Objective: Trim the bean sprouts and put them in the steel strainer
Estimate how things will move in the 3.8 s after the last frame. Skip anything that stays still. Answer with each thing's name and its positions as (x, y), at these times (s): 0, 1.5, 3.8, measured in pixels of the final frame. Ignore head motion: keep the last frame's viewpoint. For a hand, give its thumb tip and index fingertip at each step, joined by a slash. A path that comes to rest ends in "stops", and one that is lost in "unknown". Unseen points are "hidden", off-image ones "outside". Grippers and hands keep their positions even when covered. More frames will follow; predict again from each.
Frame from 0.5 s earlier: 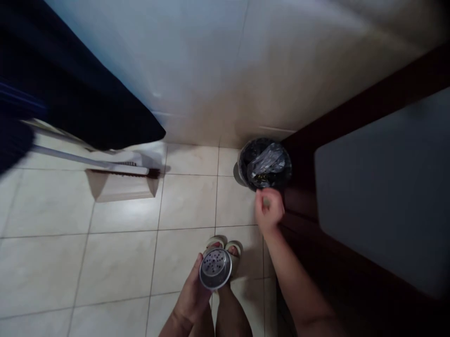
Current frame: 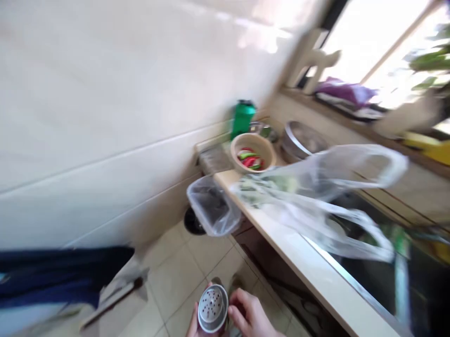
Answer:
perforated metal drain basket: (212, 308) (389, 296) hidden
chrome gooseneck faucet: hidden (419, 179) outside
left hand: (202, 302)/(209, 284) (407, 306)/(398, 294) outside
right hand: (229, 307)/(227, 309) (403, 307)/(399, 307) unknown

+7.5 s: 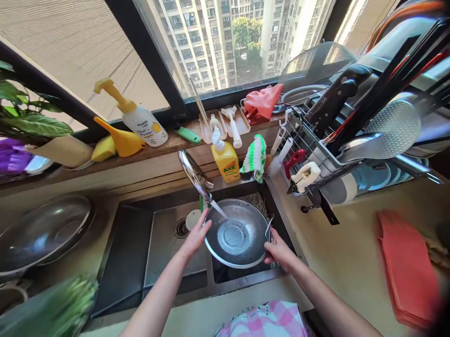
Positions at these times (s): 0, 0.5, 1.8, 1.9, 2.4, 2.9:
steel strainer bowl: (238, 234) (238, 244) (214, 242) (214, 243) (235, 220) (249, 233)
left hand: (211, 222)/(210, 211) (210, 243)/(212, 231) (192, 263)/(184, 237) (196, 260)/(189, 234) (208, 234)/(216, 217) (221, 228)/(224, 218)
right hand: (264, 247)/(265, 229) (271, 229)/(263, 215) (229, 254)/(224, 250) (236, 256)/(237, 258) (258, 214)/(258, 202) (287, 235)/(278, 218)

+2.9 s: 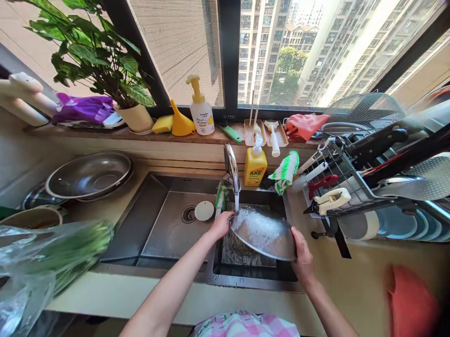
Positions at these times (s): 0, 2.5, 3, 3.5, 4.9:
steel strainer bowl: (263, 233) (175, 233) (174, 226) stops
left hand: (233, 222)/(238, 214) (159, 232)/(156, 226) (245, 208)/(246, 208) (240, 230)/(241, 225) (238, 212)/(240, 218)
right hand: (296, 249)/(293, 230) (241, 230)/(244, 217) (247, 223)/(248, 219) (241, 225)/(243, 215) (245, 219)/(242, 218)

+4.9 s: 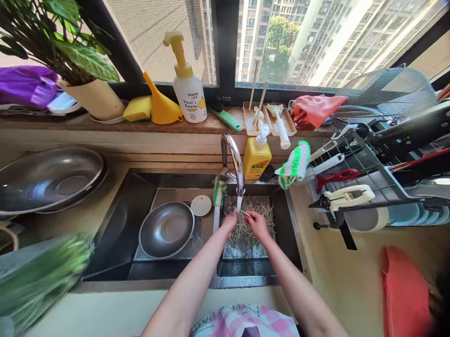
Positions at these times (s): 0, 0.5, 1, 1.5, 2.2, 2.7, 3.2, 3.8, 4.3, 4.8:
small bunch of bean sprouts: (240, 216) (242, 224) (243, 232) (242, 232) (241, 231) (239, 233) (240, 232) (241, 228) (239, 223) (234, 219)
left hand: (239, 210)/(241, 215) (240, 215)/(237, 213) (244, 226)/(242, 220) (245, 228)/(244, 221) (246, 234)/(245, 236) (245, 235)/(245, 233) (245, 227)/(244, 231) (239, 222)/(238, 222) (242, 221)/(239, 221) (239, 218)/(237, 219)
right hand: (246, 216)/(243, 215) (248, 228)/(247, 226) (251, 238)/(247, 237) (243, 239)/(244, 242) (245, 230)/(244, 231) (253, 222)/(248, 219) (254, 221)/(252, 223) (248, 233)/(247, 235) (248, 232)/(247, 238) (251, 222)/(249, 223)

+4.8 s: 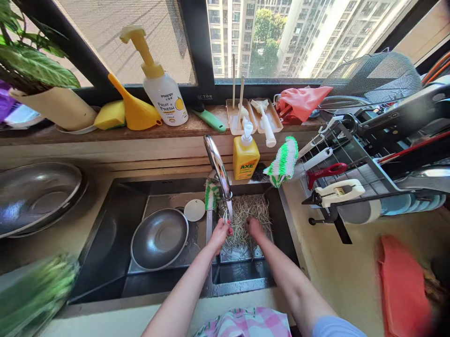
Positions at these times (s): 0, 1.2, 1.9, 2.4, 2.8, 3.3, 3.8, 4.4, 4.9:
small bunch of bean sprouts: (227, 223) (235, 219) (221, 221) (158, 239) (160, 244) stops
small bunch of bean sprouts: hidden hidden hidden hidden hidden (244, 215) (235, 225) (237, 222) (236, 227)
left hand: (232, 221)/(230, 223) (236, 220)/(233, 224) (222, 217)/(222, 218) (168, 237)/(158, 231) (184, 242)/(183, 235) (241, 220)/(243, 217) (237, 220)/(238, 218) (238, 225)/(238, 221) (242, 231)/(241, 232)
right hand: (246, 223)/(245, 225) (245, 219)/(244, 221) (256, 228)/(253, 227) (227, 230)/(227, 224) (238, 217)/(235, 212) (243, 220)/(242, 214) (242, 226)/(238, 223) (249, 218)/(246, 218) (241, 225)/(239, 224)

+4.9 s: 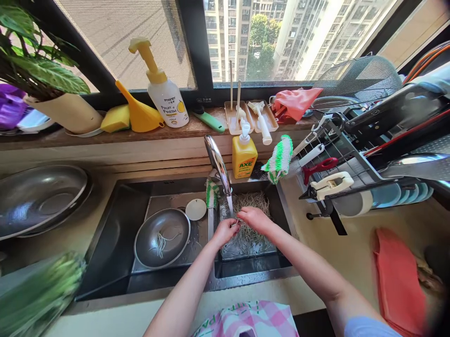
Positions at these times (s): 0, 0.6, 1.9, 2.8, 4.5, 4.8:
left hand: (242, 226)/(242, 227) (235, 220)/(236, 221) (236, 220)/(237, 219) (239, 226)/(238, 223) (236, 210)/(234, 210) (235, 216)/(232, 216)
right hand: (241, 220)/(239, 220) (251, 214)/(252, 215) (242, 227)/(243, 228) (243, 223)/(239, 221) (248, 221)/(245, 218) (228, 186)/(222, 179)

